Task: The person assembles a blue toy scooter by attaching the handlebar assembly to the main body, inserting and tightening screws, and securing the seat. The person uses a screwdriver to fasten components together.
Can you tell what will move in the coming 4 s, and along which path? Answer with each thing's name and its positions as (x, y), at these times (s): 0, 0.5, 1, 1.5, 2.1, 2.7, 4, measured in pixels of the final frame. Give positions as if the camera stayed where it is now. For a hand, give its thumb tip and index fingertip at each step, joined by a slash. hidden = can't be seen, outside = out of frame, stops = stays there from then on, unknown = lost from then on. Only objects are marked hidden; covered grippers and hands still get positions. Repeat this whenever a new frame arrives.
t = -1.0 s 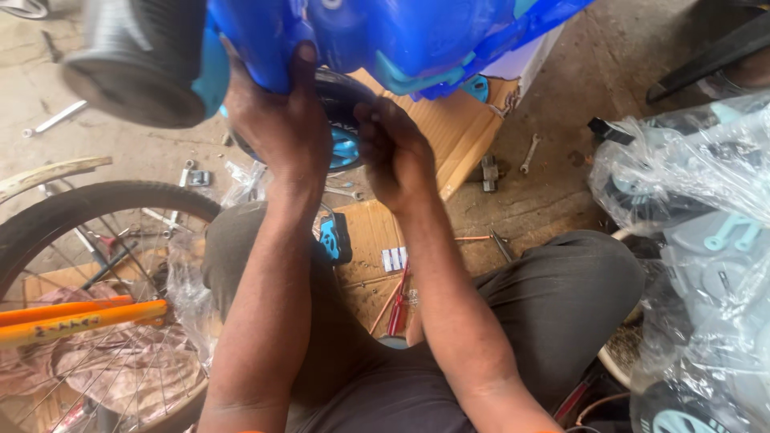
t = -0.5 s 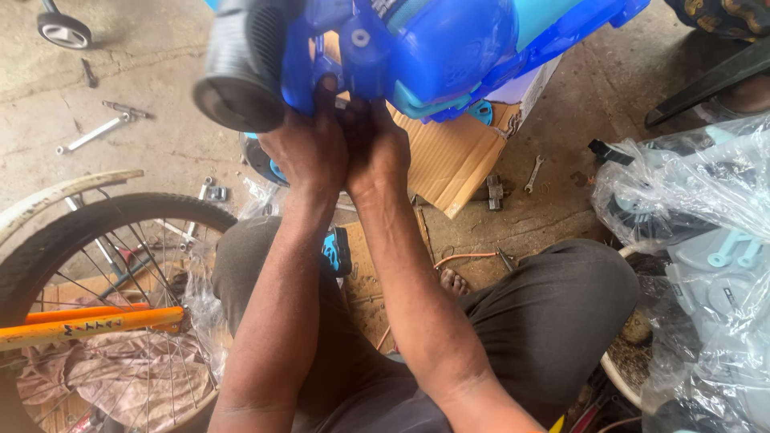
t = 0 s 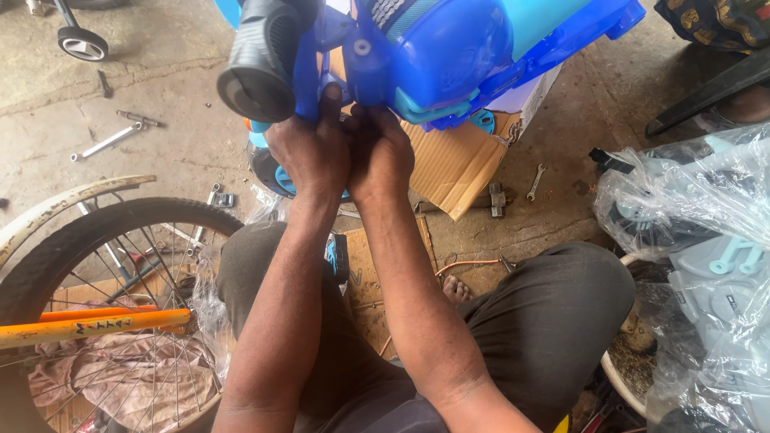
blue handlebar assembly with front wheel: (301, 66) (302, 70) (304, 62) (294, 58) (283, 52) (288, 61) (297, 73)
blue toy scooter body: (481, 48) (483, 50) (484, 40) (485, 27) (477, 21) (478, 32) (480, 38)
left hand: (332, 83)/(323, 89) (334, 84)/(331, 94) (333, 86)/(319, 92) (325, 89)/(317, 94) (318, 91)/(300, 84) (319, 93)/(301, 88) (336, 95)/(323, 97)
right hand: (379, 102)/(368, 100) (379, 108)/(368, 112) (376, 106)/(363, 106) (377, 99)/(361, 94) (378, 98)/(361, 94) (378, 105)/(358, 99) (376, 112)/(351, 93)

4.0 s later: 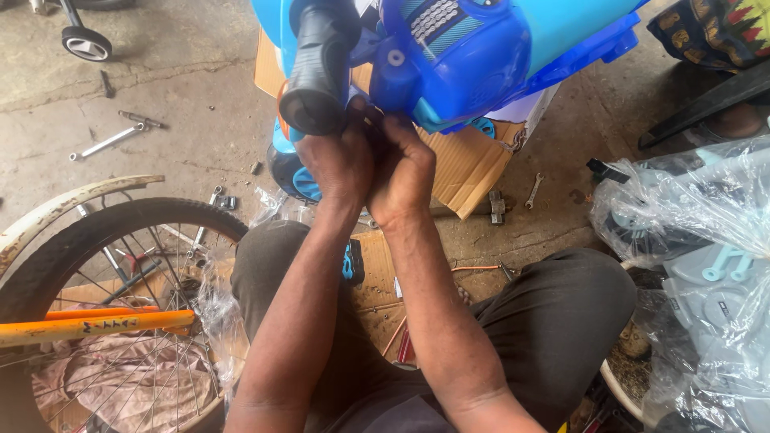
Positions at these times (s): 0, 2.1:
blue handlebar assembly with front wheel: (319, 78) (269, 119)
blue toy scooter body: (499, 51) (479, 22)
left hand: (356, 100)/(341, 102) (290, 149)/(281, 154)
right hand: (396, 118)/(372, 99) (347, 45)/(340, 2)

